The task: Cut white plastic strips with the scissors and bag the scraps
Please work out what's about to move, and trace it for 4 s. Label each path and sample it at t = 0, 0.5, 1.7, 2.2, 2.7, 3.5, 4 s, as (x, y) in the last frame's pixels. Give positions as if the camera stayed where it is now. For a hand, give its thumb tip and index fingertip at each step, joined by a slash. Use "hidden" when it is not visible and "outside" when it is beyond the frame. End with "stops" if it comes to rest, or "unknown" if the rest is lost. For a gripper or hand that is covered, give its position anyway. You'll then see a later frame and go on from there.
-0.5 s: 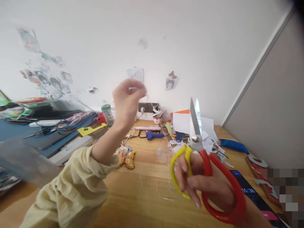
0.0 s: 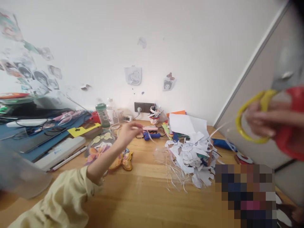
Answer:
red and yellow scissors: (235, 100) outside (293, 163) hidden hidden (185, 131) (182, 131)
tangled bunch of white plastic strips: (176, 177) (176, 177) (176, 177) (176, 177) (182, 170) (183, 156) (179, 153)
left hand: (142, 127)/(141, 128) (156, 145)/(156, 143) (192, 224)/(190, 179) (180, 160)/(180, 148) (179, 140)/(175, 139) (169, 124)/(168, 125) (171, 126)/(167, 123)

